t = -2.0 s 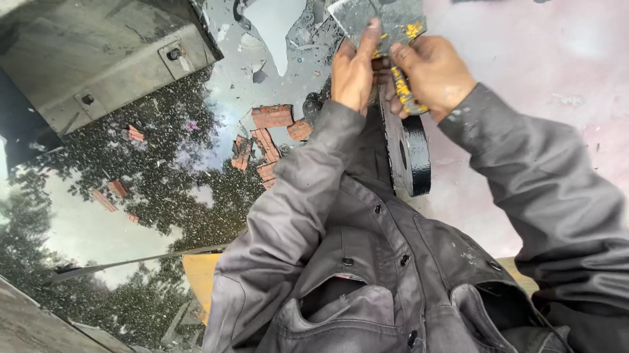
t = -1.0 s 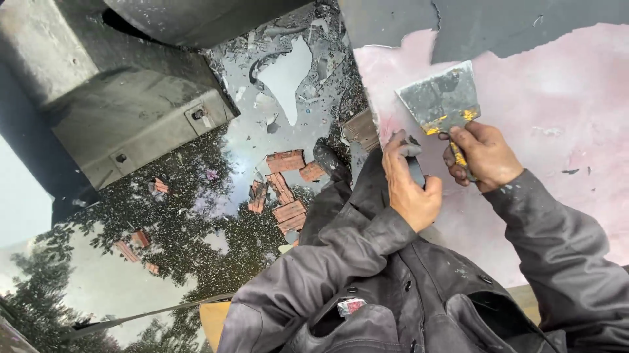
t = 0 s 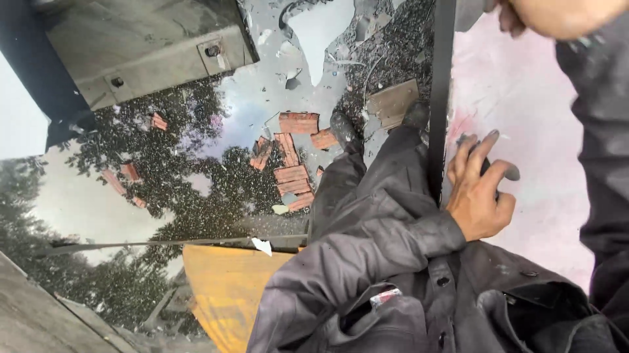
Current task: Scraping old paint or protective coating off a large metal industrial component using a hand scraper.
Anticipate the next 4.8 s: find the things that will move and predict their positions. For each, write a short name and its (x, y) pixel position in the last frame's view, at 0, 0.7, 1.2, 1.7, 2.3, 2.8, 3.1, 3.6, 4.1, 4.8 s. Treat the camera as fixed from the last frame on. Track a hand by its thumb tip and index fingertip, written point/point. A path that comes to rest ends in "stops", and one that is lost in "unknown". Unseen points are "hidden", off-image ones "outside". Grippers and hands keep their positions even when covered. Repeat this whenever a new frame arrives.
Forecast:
wide metal scraper with worn yellow handle: (474, 10) outside (489, 79) (471, 64) (507, 67) (618, 119) outside (613, 109) (613, 100) (614, 88)
left hand: (500, 198)/(508, 184) (504, 196)/(511, 180) (505, 197)/(509, 183) (504, 193)/(499, 177) (507, 196)/(508, 181) (508, 194)/(513, 186) (504, 195)/(504, 189) (501, 194)/(508, 172) (510, 190)/(510, 180) (501, 196)/(498, 190)
right hand: outside/(501, 17) outside (497, 102)/(483, 111) (476, 84)/(460, 96) (518, 104)/(504, 98) (609, 154)/(587, 152) outside/(609, 134) (589, 140)/(565, 140) unknown

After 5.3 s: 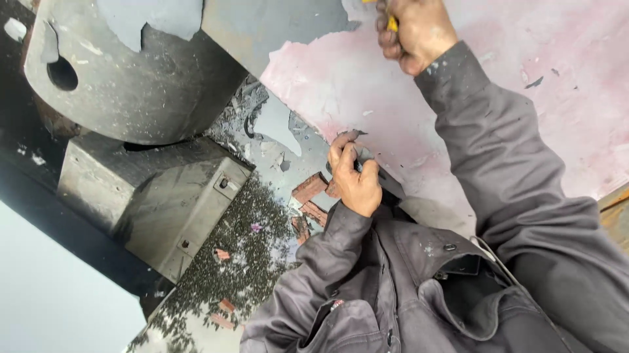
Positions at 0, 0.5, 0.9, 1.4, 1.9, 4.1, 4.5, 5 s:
wide metal scraper with worn yellow handle: (389, 16) (398, 9) outside (434, 56) (379, 30) (435, 32) (382, 33) (136, 88)
left hand: (367, 166)/(362, 150) (369, 166)/(365, 164) (371, 165)/(364, 165) (336, 109)/(335, 111) (367, 128)/(352, 147) (343, 111)/(349, 121) (357, 139)/(349, 157) (355, 137)/(351, 151)
right hand: (393, 10)/(387, 18) (393, 25)/(384, 34) outside (446, 72)/(438, 80) (380, 39)/(374, 50) (462, 50)/(461, 59) (397, 46)/(401, 60) (159, 93)/(168, 83)

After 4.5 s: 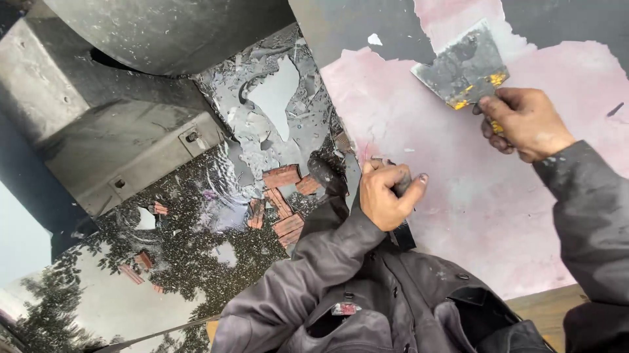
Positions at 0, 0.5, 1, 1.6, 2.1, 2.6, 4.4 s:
wide metal scraper with worn yellow handle: (472, 82) (186, 18) (458, 66) outside outside outside hidden
left hand: (421, 180)/(403, 193) (413, 174)/(400, 184) (412, 170)/(404, 180) (421, 161)/(395, 178) (423, 169)/(401, 184) (421, 160)/(397, 177) (431, 179)/(421, 183)
right hand: (482, 102)/(476, 115) (213, 36)/(225, 29) (464, 117)/(462, 98) outside outside outside unknown

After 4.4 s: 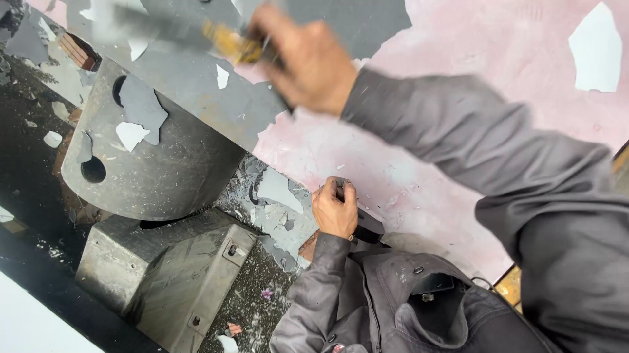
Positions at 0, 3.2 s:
left hand: (350, 182)/(347, 187) (330, 168)/(331, 160)

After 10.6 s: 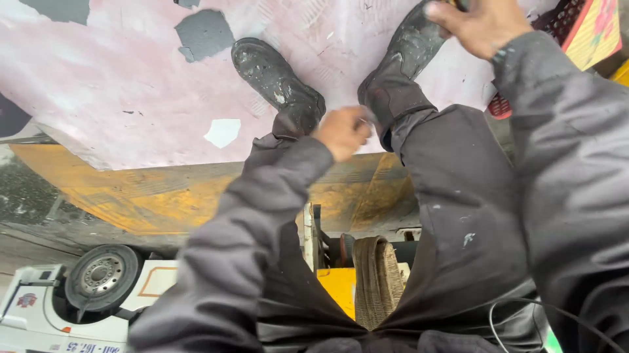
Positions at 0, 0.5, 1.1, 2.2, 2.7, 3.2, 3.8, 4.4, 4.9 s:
wide metal scraper with worn yellow handle: (454, 4) (458, 120) (452, 99) outside outside outside outside outside (261, 8)
large gray paint flake with pointed tip and pale underside: hidden hidden hidden outside outside outside outside (48, 72) (91, 125)
left hand: (363, 121)/(368, 115) (370, 140)/(369, 138) (371, 153)/(372, 147) (330, 7)/outside outside outside outside (80, 128)/(90, 122) (188, 55)/(183, 49)
right hand: (436, 11)/(444, 16) (435, 143)/(435, 133) (433, 122)/(431, 117) outside/(361, 14) outside outside outside outside (273, 24)/(275, 33)

